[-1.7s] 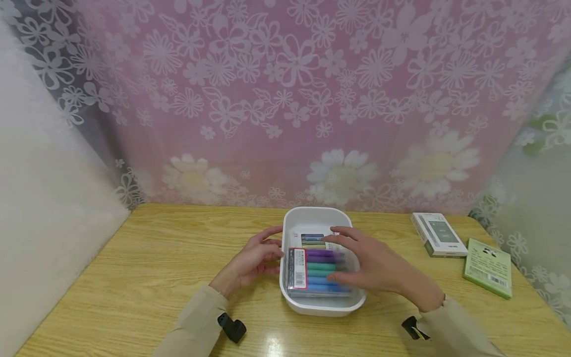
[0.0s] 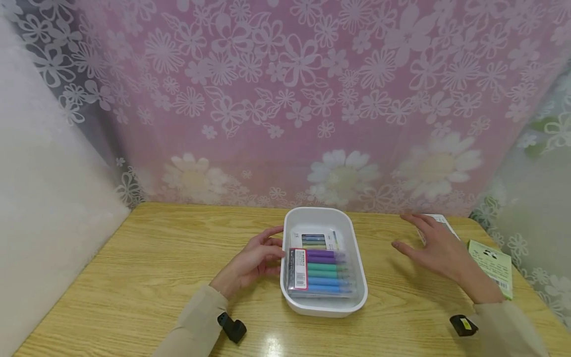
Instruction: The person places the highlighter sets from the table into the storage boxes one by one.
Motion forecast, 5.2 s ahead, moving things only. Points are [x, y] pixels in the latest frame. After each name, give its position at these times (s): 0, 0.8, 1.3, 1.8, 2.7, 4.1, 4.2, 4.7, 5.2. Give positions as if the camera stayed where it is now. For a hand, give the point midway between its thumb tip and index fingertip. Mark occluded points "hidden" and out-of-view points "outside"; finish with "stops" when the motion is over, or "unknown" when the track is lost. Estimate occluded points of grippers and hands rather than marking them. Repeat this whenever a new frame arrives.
white highlighter box with gray-green panel: [442, 224] [433, 229] [430, 229] [431, 229] [430, 230] [403, 223] [399, 222] [381, 219] [365, 218]
right hand: [402, 229] [423, 226] [428, 229] [428, 229] [428, 230] [402, 228] [400, 227] [384, 225] [370, 225]

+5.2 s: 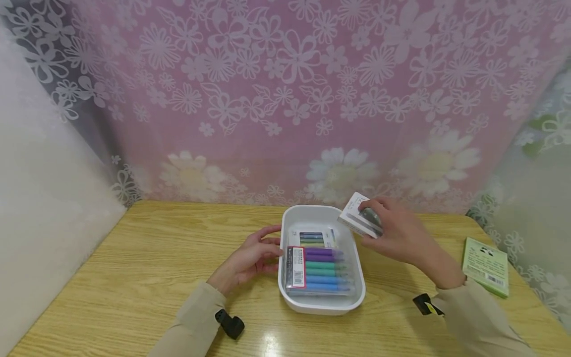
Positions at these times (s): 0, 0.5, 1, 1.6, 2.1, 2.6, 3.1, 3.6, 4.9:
white highlighter box with gray-green panel: [364, 216] [349, 217] [333, 219] [319, 222] [317, 228] [316, 230] stops
right hand: [368, 223] [353, 224] [335, 228] [322, 230] [319, 236] [317, 236] [321, 229] [352, 220] [407, 237]

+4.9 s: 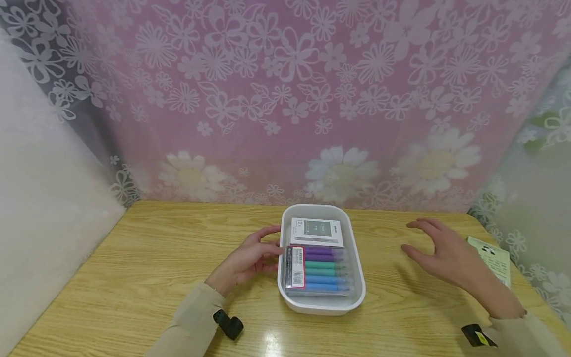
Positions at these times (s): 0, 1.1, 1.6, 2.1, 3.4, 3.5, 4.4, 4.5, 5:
green highlighter box with panda picture: [492, 262] [492, 262] [481, 256] [473, 252] [435, 249] [431, 248] [388, 237] [383, 238] [362, 239]
right hand: [408, 236] [457, 242] unknown

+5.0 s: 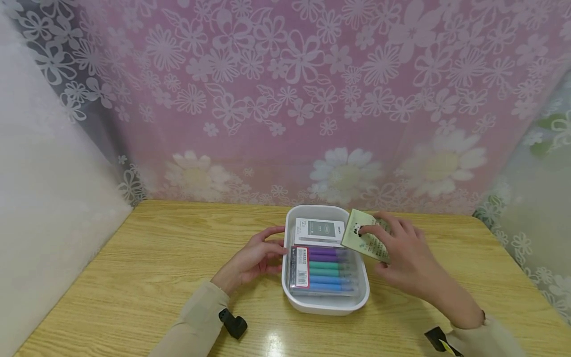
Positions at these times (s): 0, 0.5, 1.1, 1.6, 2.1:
green highlighter box with panda picture: [368, 236] [350, 241] [331, 252] [323, 260] [322, 263]
right hand: [377, 246] [359, 252] [341, 262] [334, 272] [334, 276]

